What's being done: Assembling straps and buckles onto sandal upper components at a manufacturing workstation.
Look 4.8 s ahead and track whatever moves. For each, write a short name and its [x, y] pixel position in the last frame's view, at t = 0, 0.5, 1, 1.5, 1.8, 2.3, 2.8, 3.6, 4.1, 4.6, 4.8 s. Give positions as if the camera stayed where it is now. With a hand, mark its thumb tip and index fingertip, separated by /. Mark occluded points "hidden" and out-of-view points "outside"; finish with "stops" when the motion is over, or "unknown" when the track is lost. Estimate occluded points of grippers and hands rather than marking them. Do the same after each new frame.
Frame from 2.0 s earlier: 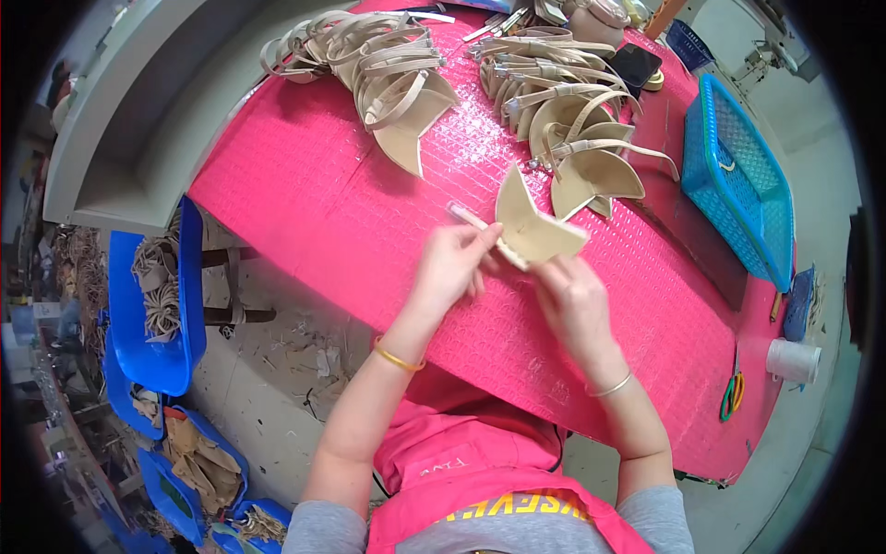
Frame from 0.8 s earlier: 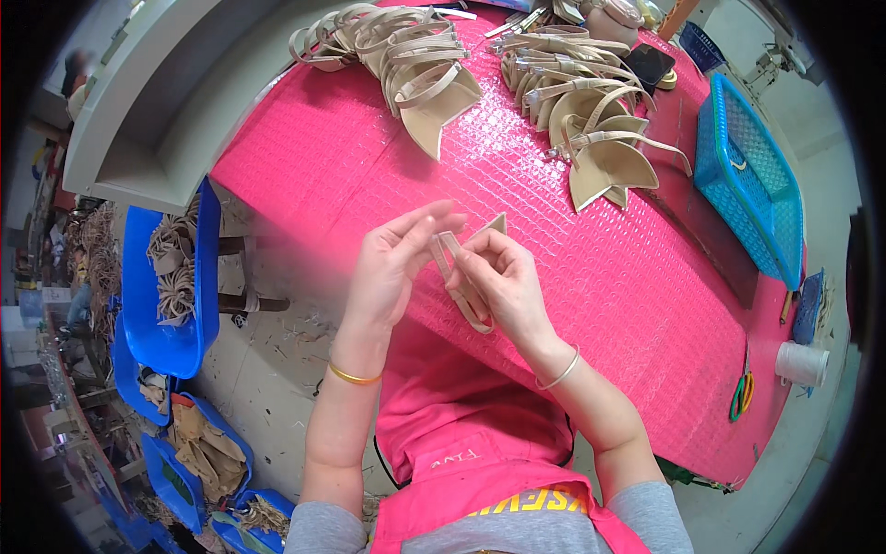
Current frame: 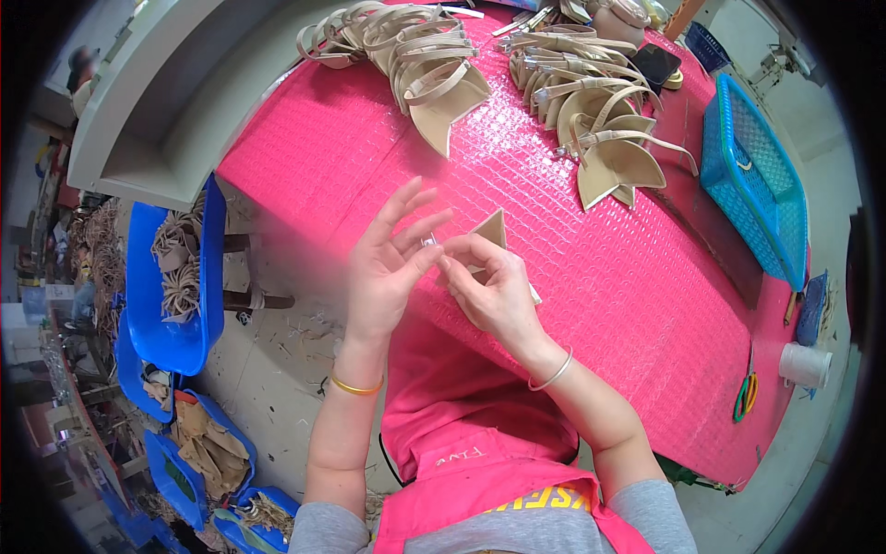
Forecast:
beige sandal heel piece with buckle strap: [491, 247] [466, 236] [450, 262] [457, 252] [463, 238] [451, 238] [441, 258] [447, 257] [455, 269] [435, 102] [439, 66]
nested stack of beige sandal pieces with looped straps: [404, 46] [404, 46] [404, 46] [404, 46] [404, 46] [404, 46] [404, 46] [404, 46] [404, 46] [400, 33] [406, 25]
left hand: [441, 251]/[415, 179] [436, 252]/[430, 196] [435, 240]/[421, 177] [473, 263]/[487, 258] [442, 255]/[471, 246] [434, 255]/[463, 247] [426, 276]/[426, 251] [437, 279]/[438, 261] [454, 263]/[455, 254] [480, 186]/[471, 146] [465, 123]/[453, 93]
right hand: [445, 261]/[443, 261] [437, 259]/[434, 255] [439, 268]/[440, 241] [493, 248]/[486, 205] [478, 300]/[466, 287] [474, 316]/[461, 301] [463, 272]/[449, 269] [461, 267]/[470, 284] [485, 218]/[483, 208] [457, 104]/[459, 84] [468, 77]/[475, 54]

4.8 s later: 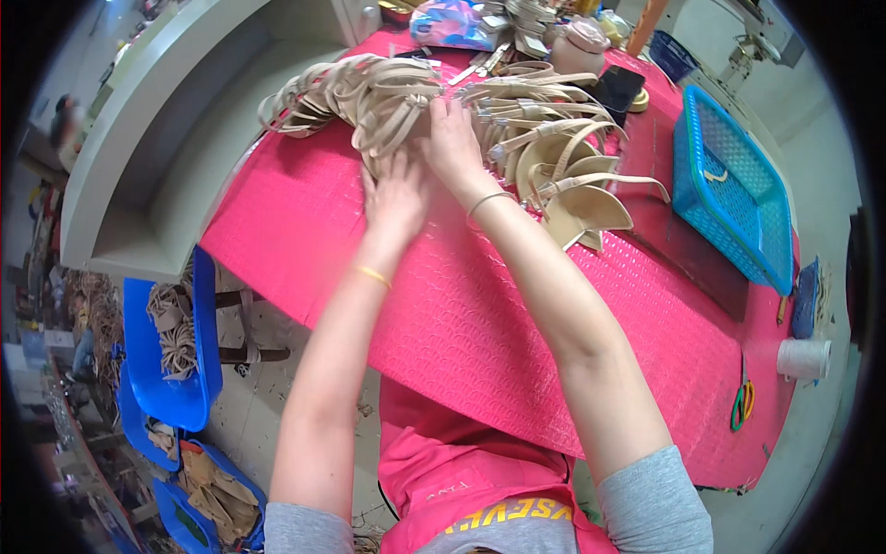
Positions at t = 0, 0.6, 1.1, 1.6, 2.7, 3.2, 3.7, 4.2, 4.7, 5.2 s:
beige sandal heel piece with buckle strap: [395, 132] [412, 124] stops
beige sandal heel piece with buckle strap: [583, 209] [557, 311] [479, 342] [478, 341] [459, 333] [458, 320] [482, 285] [501, 316] [484, 303] [472, 304]
left hand: [430, 182]/[416, 151] [536, 295]/[538, 287] [458, 285]/[458, 280] [450, 278]/[458, 278] [443, 282]/[447, 264] [455, 272]/[461, 260] [447, 246]/[439, 225] [527, 306]/[547, 302] [511, 303]/[532, 306] [499, 306]/[525, 308]
right hand: [428, 134]/[433, 109] [595, 298]/[594, 296] [593, 390]/[582, 369] [482, 306]/[479, 309] [458, 294]/[448, 301] [473, 291]/[465, 293] [510, 282]/[498, 283] [541, 303]/[533, 284] [523, 363]/[530, 367] [530, 374]/[524, 368]

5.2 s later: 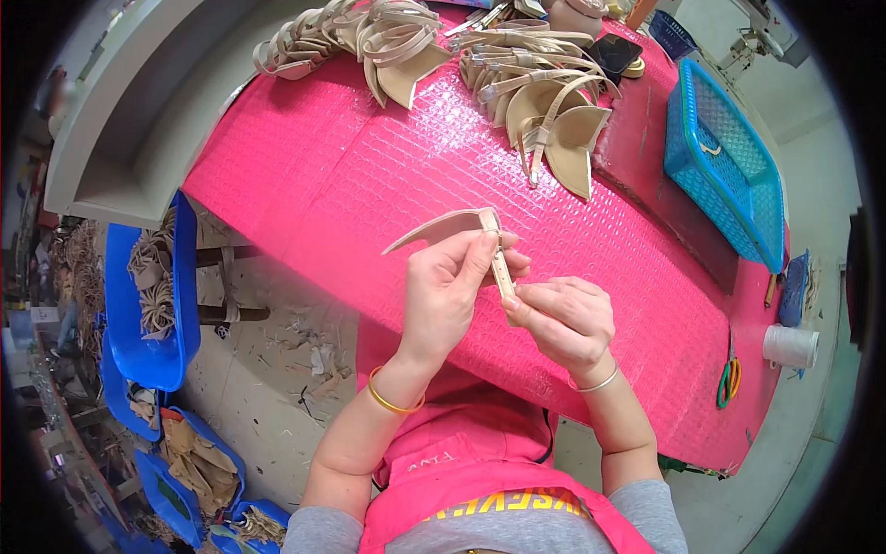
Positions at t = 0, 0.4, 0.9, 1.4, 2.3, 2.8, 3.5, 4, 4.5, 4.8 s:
beige sandal heel piece with buckle strap: [457, 230] [456, 246] [432, 226] [418, 247] [429, 101] [368, 73] [375, 76] stops
beige sandal heel piece with buckle strap: [568, 143] [568, 143] [568, 143] [568, 143] [568, 143] [557, 142] [454, 267] [460, 256] [452, 254] [465, 247]
left hand: [485, 234]/[512, 241] [483, 262]/[500, 261] [458, 258]/[462, 225] [473, 267]/[474, 247] [409, 110]/[396, 96] [354, 91]/[320, 82] [440, 238]/[443, 239] [440, 216]/[445, 197] [452, 222]/[461, 196] [451, 183]/[437, 154]
right hand: [517, 313]/[511, 303] [515, 230]/[508, 219] [490, 249]/[486, 260] [497, 244]/[495, 257] [515, 113]/[511, 93] [577, 122]/[561, 102] [589, 326]/[581, 303] [531, 259]/[520, 251] [466, 219]/[455, 219] [492, 214]/[481, 212]

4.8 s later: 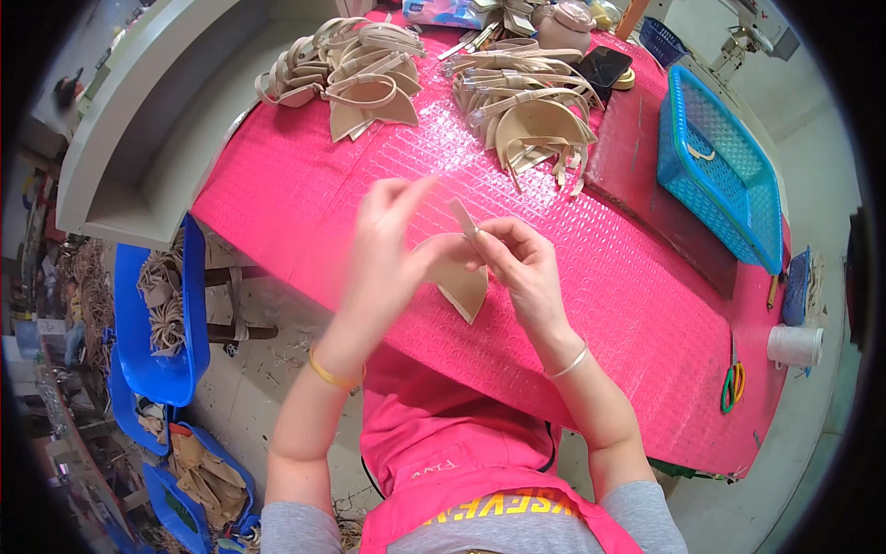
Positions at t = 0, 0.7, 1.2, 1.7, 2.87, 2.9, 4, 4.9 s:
beige sandal heel piece with buckle strap: [457, 270] [462, 261] [457, 265] [437, 254] [452, 260] [457, 258] [369, 120] [369, 120]
beige sandal heel piece with buckle strap: [541, 125] [541, 125] [541, 125] [541, 125] [541, 125] [541, 125] [523, 184] [444, 281]
left hand: [441, 208]/[427, 180] [486, 262]/[510, 257] [485, 269]/[510, 268] [471, 284]/[481, 268] [460, 292]/[462, 280] [460, 293]/[460, 279] [487, 146]/[493, 145] [426, 239]/[431, 224]
right hand: [482, 236]/[472, 234] [515, 315]/[499, 303] [512, 298]/[514, 282] [506, 279]/[501, 288] [470, 241]/[463, 242] [468, 232]/[464, 237] [560, 174]/[551, 157] [453, 259]/[450, 260]

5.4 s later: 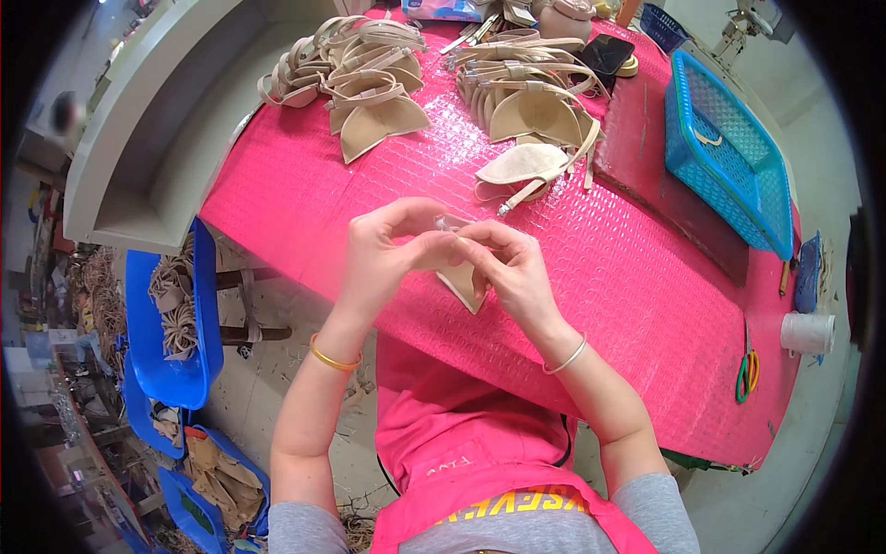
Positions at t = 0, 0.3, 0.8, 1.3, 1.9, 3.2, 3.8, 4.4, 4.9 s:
beige sandal heel piece with buckle strap: [458, 269] [464, 260] [449, 265] [439, 258] [446, 265] [455, 289] [438, 282] [500, 251] [526, 269]
left hand: [443, 236]/[443, 212] [447, 235]/[443, 207] [434, 233]/[433, 208] [433, 224]/[428, 200] [425, 229]/[427, 201] [425, 246]/[428, 217] [448, 249]/[452, 219] [503, 264]/[510, 250] [530, 276]/[549, 292]
right hand: [461, 246]/[450, 245] [467, 242]/[455, 234] [459, 241]/[450, 235] [449, 231]/[440, 233] [443, 221]/[440, 204] [442, 238]/[436, 239] [457, 233]/[445, 231] [522, 249]/[518, 219] [559, 296]/[562, 278]

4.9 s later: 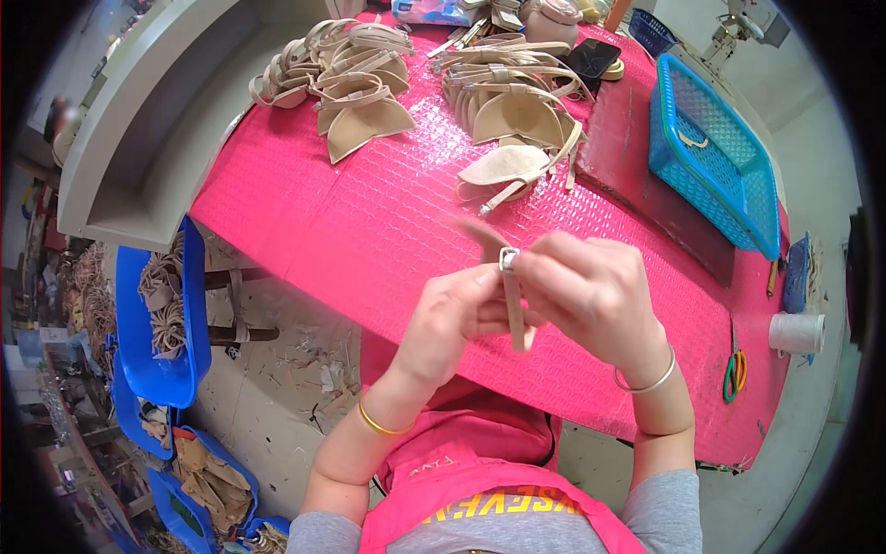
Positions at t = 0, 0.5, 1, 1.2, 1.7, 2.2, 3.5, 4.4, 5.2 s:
beige sandal heel piece with buckle strap: [501, 263] [485, 272] [464, 270] [462, 270] [467, 266] [428, 253] [443, 284] [366, 134] [366, 134]
beige sandal heel piece with buckle strap: [505, 168] [505, 168] [505, 168] [505, 168] [505, 168] [505, 168] [505, 168] [481, 240] [421, 291]
left hand: [506, 271]/[526, 288] [514, 267]/[543, 270] [489, 265]/[517, 265] [493, 276]/[520, 272] [479, 285]/[497, 309] [455, 286]/[460, 259] [440, 263]/[443, 250] [418, 187]/[423, 156] [394, 243]/[411, 237]
right hand: [536, 291]/[538, 273] [543, 329]/[544, 318] [530, 346]/[525, 332] [525, 342]/[519, 326] [517, 262]/[512, 269] [494, 282]/[489, 290] [470, 220]/[466, 225] [525, 226]/[522, 225] [522, 383]/[494, 372]

